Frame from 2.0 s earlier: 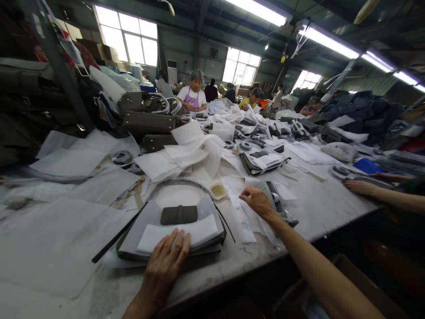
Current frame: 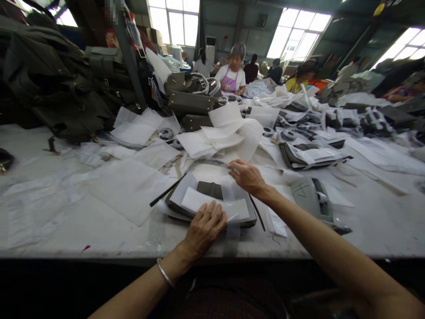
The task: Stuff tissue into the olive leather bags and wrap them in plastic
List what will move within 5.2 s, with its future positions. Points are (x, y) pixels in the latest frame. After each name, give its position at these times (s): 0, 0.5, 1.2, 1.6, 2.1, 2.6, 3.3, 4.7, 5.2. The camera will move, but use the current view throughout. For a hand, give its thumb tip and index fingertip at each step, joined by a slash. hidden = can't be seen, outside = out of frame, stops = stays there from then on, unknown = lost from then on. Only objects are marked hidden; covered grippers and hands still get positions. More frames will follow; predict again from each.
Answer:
olive leather bag with tissue: (210, 199) (210, 199) (210, 199) (210, 199) (210, 199) (210, 199) (202, 195) (210, 196) (210, 197)
translucent plastic strip: (232, 208) (230, 219) (222, 220) (223, 221) (228, 219) (228, 200) (222, 187) (230, 201) (232, 215)
left hand: (221, 222)/(225, 214) (217, 221)/(225, 210) (213, 222)/(221, 210) (216, 222)/(227, 211) (216, 223)/(226, 214) (216, 223)/(228, 214) (190, 212)/(211, 198) (212, 212)/(223, 202) (213, 214)/(224, 203)
right hand: (230, 174)/(226, 169) (227, 206)/(232, 207) (227, 219)/(228, 214) (231, 217)/(231, 214) (215, 186)/(215, 174) (230, 176)/(226, 171) (238, 182)/(236, 178) (238, 223)/(236, 228) (229, 243)/(227, 252)

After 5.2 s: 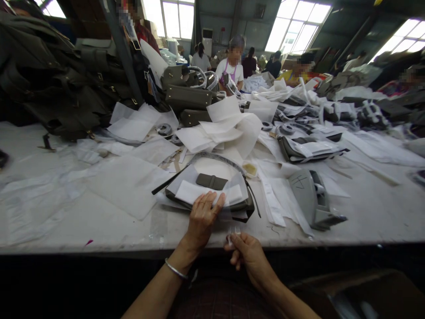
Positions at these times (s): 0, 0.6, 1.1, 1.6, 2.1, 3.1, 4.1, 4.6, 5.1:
translucent plastic strip: (232, 207) (236, 237) (238, 222) (239, 222) (241, 224) (231, 201) (233, 206) stops
left hand: (214, 207)/(225, 196) (222, 213)/(230, 201) (230, 215)/(233, 207) (227, 210)/(234, 209) (231, 214)/(236, 209) (234, 215)/(230, 213) (228, 210)/(231, 210) (234, 226)/(239, 215) (233, 224)/(237, 211)
right hand: (231, 234)/(228, 242) (232, 220)/(230, 222) (240, 219)/(236, 216) (240, 245)/(233, 243) (241, 255)/(234, 261) (232, 210)/(233, 213) (229, 201)/(230, 204) (228, 201)/(230, 201) (272, 184)/(272, 185)

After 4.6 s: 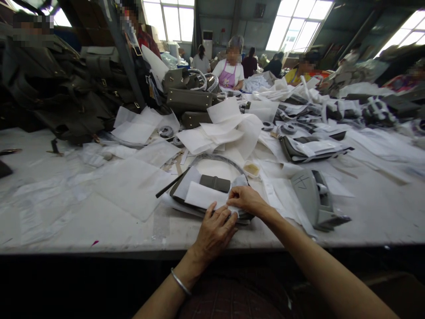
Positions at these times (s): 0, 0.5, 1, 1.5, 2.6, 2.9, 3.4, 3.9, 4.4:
translucent plastic strip: (234, 208) (234, 202) (239, 200) (239, 201) (233, 207) (230, 205) (233, 193) stops
piece of clear tape: hidden hidden (341, 209) (345, 201) (227, 202) (224, 203) (228, 201) (230, 202) hidden
left hand: (235, 226)/(240, 215) (234, 225)/(238, 212) (233, 221)/(238, 211) (232, 220)/(238, 211) (233, 223)/(238, 212) (232, 223)/(237, 212) (232, 223)/(237, 212) (233, 223)/(237, 212) (212, 201)/(215, 193)
right hand: (229, 202)/(230, 202) (272, 184)/(272, 185) (342, 204)/(333, 213) (343, 199)/(343, 204) (235, 204)/(234, 205) (233, 206)/(231, 203) (228, 201)/(229, 189) (233, 175)/(234, 173) (223, 205)/(218, 197)

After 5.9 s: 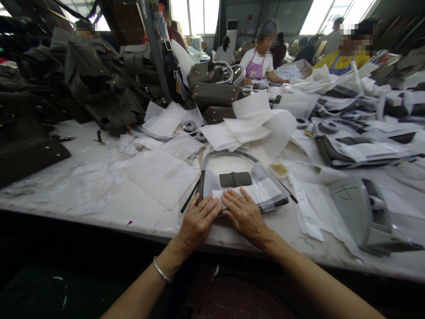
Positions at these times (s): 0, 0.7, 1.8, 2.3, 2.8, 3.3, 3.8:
translucent plastic strip: hidden hidden (325, 201) (325, 201) (321, 205) outside (212, 198)
left hand: (215, 216)/(223, 206) (214, 206)/(225, 198) (205, 215)/(219, 207) unknown
right hand: (226, 210)/(220, 199) (223, 206)/(221, 193) (279, 172)/(277, 170) (310, 216)/(306, 211) (317, 213)/(314, 215) (217, 309)/(224, 306) (209, 169)/(212, 170)

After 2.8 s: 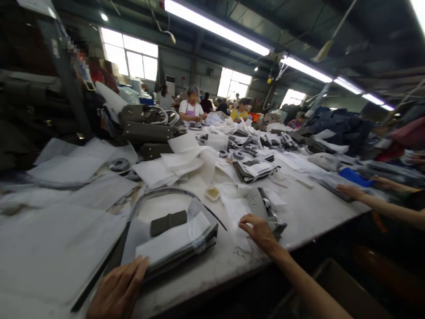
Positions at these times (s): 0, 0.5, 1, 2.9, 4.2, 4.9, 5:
olive leather bag with tissue: (170, 237) (170, 237) (170, 237) (158, 210) (141, 198) (146, 199) (152, 201)
translucent plastic strip: (240, 218) outside (142, 253) (109, 267) (104, 248) (107, 251) (124, 264)
left hand: (134, 279)/(150, 260) (139, 281)/(149, 265) (131, 283)/(138, 264) (95, 279)/(87, 262) (103, 254)/(93, 238) (108, 251)/(98, 234) (113, 254)/(105, 235)
right hand: (240, 225)/(239, 228) outside (140, 215)/(144, 215) (145, 253)/(143, 252) (155, 215)/(152, 218) (141, 250)/(144, 256) (139, 258)/(142, 263)

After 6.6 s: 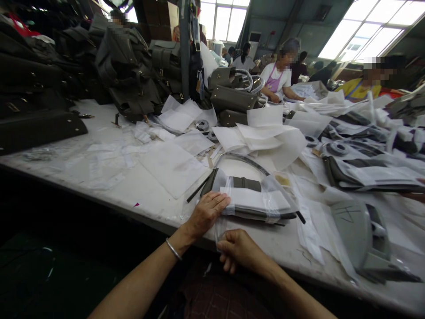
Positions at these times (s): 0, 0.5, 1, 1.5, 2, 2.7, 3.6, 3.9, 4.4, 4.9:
translucent plastic strip: (222, 220) (221, 227) (221, 225) (223, 218) (224, 217) (224, 196) stops
left hand: (220, 208)/(231, 200) (222, 213)/(230, 200) (224, 208)/(230, 205) (224, 209)/(229, 206) (223, 208)/(229, 206) (230, 207)/(226, 207) (225, 181)/(224, 182) (223, 174)/(223, 177) (228, 179)/(221, 180) (227, 180)/(223, 183)
right hand: (215, 245)/(223, 253) (229, 208)/(229, 209) (231, 211)/(228, 214) (225, 238)/(213, 237) (233, 241)/(221, 239) (226, 194)/(228, 200) (226, 198)/(228, 202) stops

